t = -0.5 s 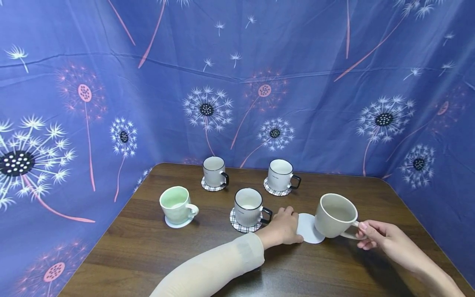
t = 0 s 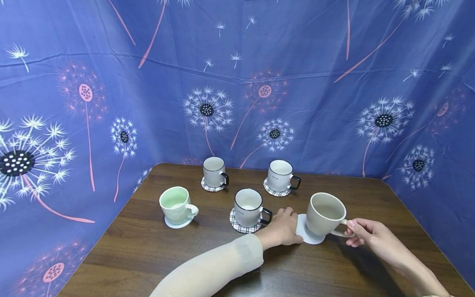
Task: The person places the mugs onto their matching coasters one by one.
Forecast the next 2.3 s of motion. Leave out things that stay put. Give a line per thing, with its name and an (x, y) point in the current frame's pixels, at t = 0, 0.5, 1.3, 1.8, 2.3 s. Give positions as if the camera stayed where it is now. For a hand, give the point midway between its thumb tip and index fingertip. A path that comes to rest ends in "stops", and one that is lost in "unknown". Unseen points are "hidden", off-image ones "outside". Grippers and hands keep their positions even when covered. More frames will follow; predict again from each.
right hand: (352, 228) (346, 228) (342, 228) stops

